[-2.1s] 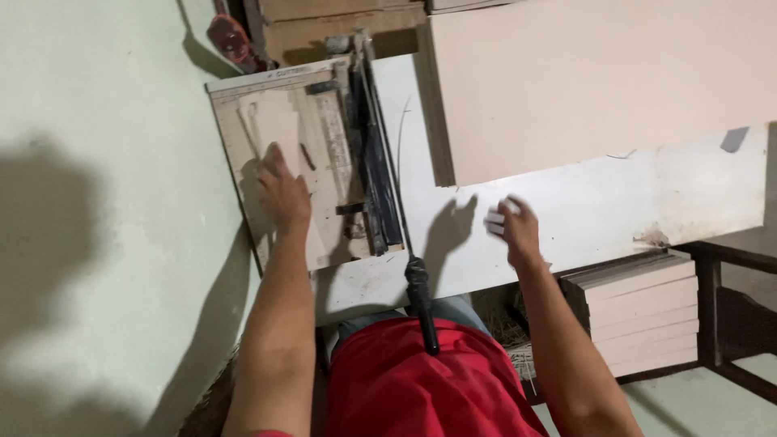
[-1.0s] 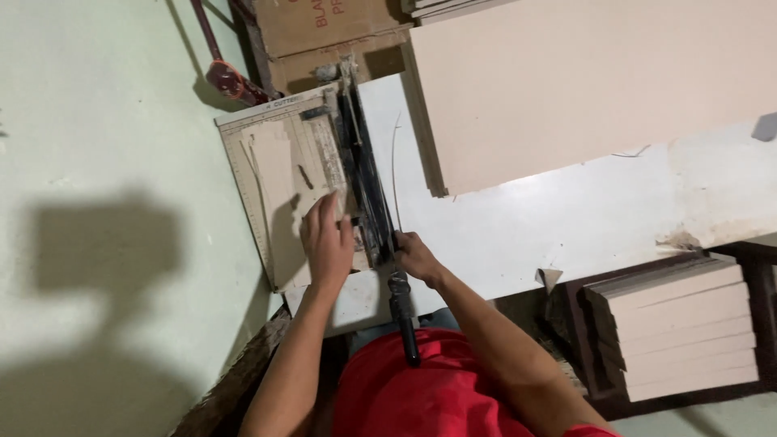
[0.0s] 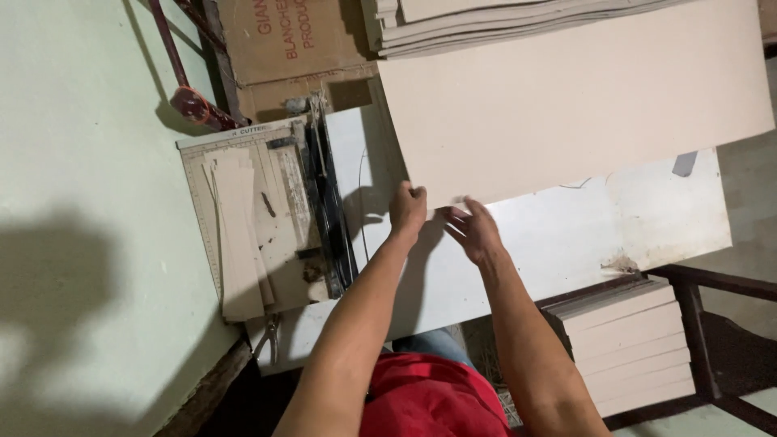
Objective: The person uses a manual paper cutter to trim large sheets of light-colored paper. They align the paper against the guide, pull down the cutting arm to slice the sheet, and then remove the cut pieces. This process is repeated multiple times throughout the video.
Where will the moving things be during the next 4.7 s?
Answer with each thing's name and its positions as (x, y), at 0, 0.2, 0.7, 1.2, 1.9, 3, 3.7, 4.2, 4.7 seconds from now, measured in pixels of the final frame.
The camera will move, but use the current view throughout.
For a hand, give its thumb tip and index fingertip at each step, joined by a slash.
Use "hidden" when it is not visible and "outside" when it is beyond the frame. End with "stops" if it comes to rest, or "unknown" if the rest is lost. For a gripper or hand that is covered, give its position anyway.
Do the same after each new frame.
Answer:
paper cutter blade arm with black handle: (345, 237) (345, 237) (345, 237) (345, 237) (345, 237) (345, 237) (345, 237) (345, 251) (355, 269)
large cream paper sheet: (577, 100) (584, 109) (538, 173) (507, 177) (500, 175) (500, 175) (492, 182) stops
cream paper strip: hidden hidden hidden hidden hidden (309, 209) (248, 235) stops
left hand: (421, 190)/(420, 194) (432, 214)/(433, 223) (294, 283)/(293, 279) (317, 259)/(309, 226) (331, 254)/(318, 204) (316, 275)/(319, 272) (346, 262)/(325, 211) (335, 264)/(325, 211) (329, 246)/(334, 244)
right hand: (466, 197)/(465, 202) (503, 194)/(507, 205) (443, 268)/(453, 279) (399, 262)/(405, 271) (380, 268)/(384, 281) (426, 260)/(447, 264) (407, 262)/(411, 275) (360, 335)/(364, 296) (380, 304)/(383, 289)

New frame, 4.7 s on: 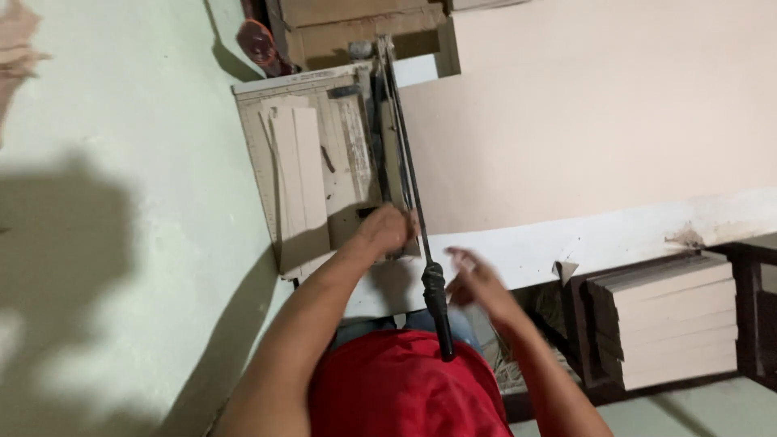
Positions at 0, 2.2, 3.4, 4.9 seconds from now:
large cream paper sheet: (595, 140) (590, 144) (575, 136) (564, 134)
cream paper strip: (395, 168) (314, 184) hidden hidden
cream paper strip: hidden (373, 171) (312, 182) hidden
left hand: (389, 203)/(395, 202) (380, 240)/(376, 247) (401, 218)/(390, 161) (398, 221)/(388, 164)
right hand: (458, 264)/(454, 249) (505, 219)/(503, 232) (413, 300)/(434, 258) (485, 221)/(485, 227)

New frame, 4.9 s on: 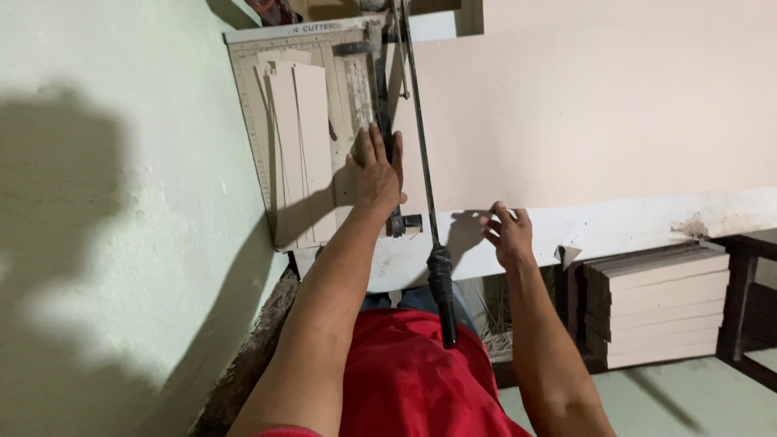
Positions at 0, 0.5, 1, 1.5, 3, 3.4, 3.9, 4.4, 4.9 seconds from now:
paper cutter blade arm with black handle: (431, 206) (422, 193) (431, 207) (431, 207) (431, 207) (431, 207) (431, 207) (421, 185) (432, 206)
large cream paper sheet: (595, 115) (610, 120) (610, 120) (601, 133) (612, 128) (588, 129) (595, 120) (595, 120) (604, 119)
cream paper strip: hidden (402, 128) (404, 130) (289, 142) (289, 142) hidden hidden hidden hidden
cream paper strip: hidden hidden hidden hidden (388, 150) (328, 149) stops
cream paper strip: hidden hidden hidden hidden hidden hidden hidden (402, 121) (378, 137)
left hand: (403, 198)/(397, 135) (401, 199)/(398, 134) (410, 200)/(420, 188) (358, 192)/(360, 188) (391, 214)/(387, 225) (359, 187)/(364, 174) (405, 195)/(398, 135) (404, 195)/(397, 133) (395, 218)/(390, 228)
right hand: (495, 203)/(494, 210) (418, 268)/(432, 238) (467, 238)/(464, 231) (497, 209)/(498, 220) (501, 193)/(504, 207) (469, 209)/(464, 220) (444, 213)/(450, 219) (418, 260)/(431, 235) (508, 196)/(516, 204)

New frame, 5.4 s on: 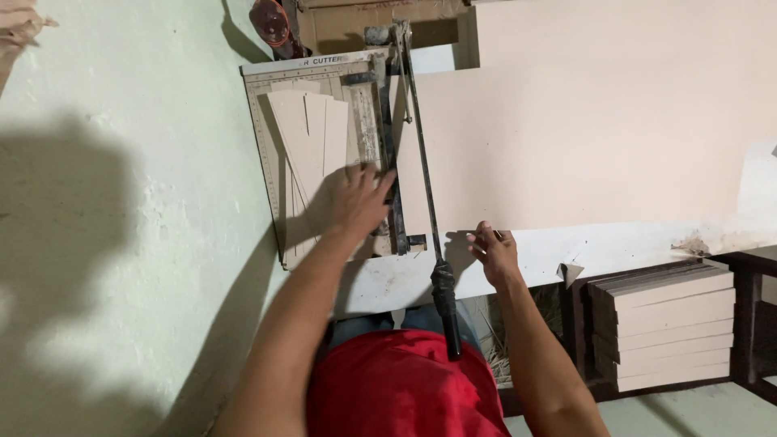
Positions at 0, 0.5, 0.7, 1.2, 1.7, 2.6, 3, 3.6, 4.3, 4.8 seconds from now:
paper cutter blade arm with black handle: (433, 223) (430, 217) (423, 201) (429, 215) (431, 225) (431, 225) (420, 204) (430, 223) (430, 223) (422, 203)
large cream paper sheet: (571, 146) (579, 145) (579, 145) (579, 145) (587, 149) (563, 142) (563, 142) (575, 145) (553, 146) (553, 146)
cream paper strip: hidden hidden (406, 147) (406, 147) (363, 175) (330, 174) (330, 174) hidden hidden hidden
cream paper strip: hidden hidden hidden hidden hidden hidden (401, 146) (350, 167) (320, 176) (320, 176)
left hand: (390, 208)/(389, 176) (401, 210)/(396, 162) (405, 212)/(398, 159) (406, 215)/(402, 160) (395, 246)/(389, 253) (403, 211)/(390, 165) (404, 215)/(397, 157) (381, 247)/(378, 253) (407, 213)/(398, 160) (407, 217)/(399, 159)
right hand: (483, 221)/(484, 229) (418, 307)/(447, 253) (427, 289)/(441, 252) (423, 296)/(443, 255) (535, 213)/(533, 226) (443, 257)/(455, 248) (422, 284)/(438, 258) (528, 216)/(524, 228) (467, 239)/(467, 242) (428, 287)/(437, 248)

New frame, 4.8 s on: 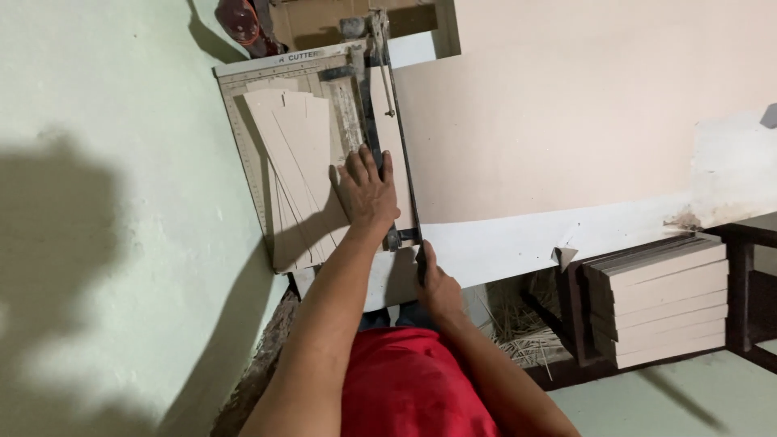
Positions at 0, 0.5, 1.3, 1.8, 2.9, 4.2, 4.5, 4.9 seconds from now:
paper cutter blade arm with black handle: (413, 197) (425, 216) (425, 216) (413, 193) (425, 216) stops
large cream paper sheet: (546, 134) (552, 132) (533, 127) (533, 127) (516, 138) (536, 134) (536, 134) (533, 125)
cream paper strip: (391, 143) (365, 152) (322, 165) (322, 165) hidden hidden hidden hidden
cream paper strip: hidden hidden hidden hidden hidden (373, 153) (323, 163) (326, 158)
left hand: (398, 212)/(387, 153) (386, 238)/(387, 242) (402, 203)/(383, 149) (399, 207)/(387, 149) (380, 195)/(378, 162) (383, 227)/(381, 237) (331, 236)/(335, 229) (346, 160)/(279, 135)
right hand: (422, 282)/(430, 242) (502, 215)/(497, 226) (457, 226)/(456, 234) (423, 277)/(432, 242) (487, 213)/(486, 220) (454, 289)/(451, 250) (483, 233)/(482, 224) (543, 198)/(539, 208)

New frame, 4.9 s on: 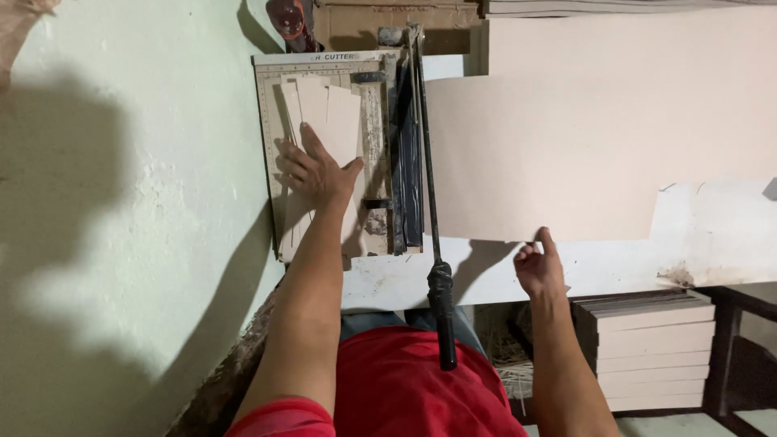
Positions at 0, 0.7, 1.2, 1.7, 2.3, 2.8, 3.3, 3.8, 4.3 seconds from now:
paper cutter blade arm with black handle: (433, 222) (433, 222) (433, 222) (433, 222) (433, 222) (433, 222) (422, 236) (415, 222) (419, 226)
large cream paper sheet: (544, 158) (586, 150) (617, 144) (588, 176) (525, 175) (525, 154) (524, 161) stops
pile of cream paper strips: (319, 160) (307, 151) (304, 158) stops
left hand: (361, 163)/(301, 128) (331, 161)/(291, 128) (332, 211)/(280, 188) (330, 211)/(286, 189) (365, 212)/(347, 173) (403, 221)/(402, 160) (395, 216)/(397, 161) (396, 218)/(397, 162) (401, 215)/(399, 158)

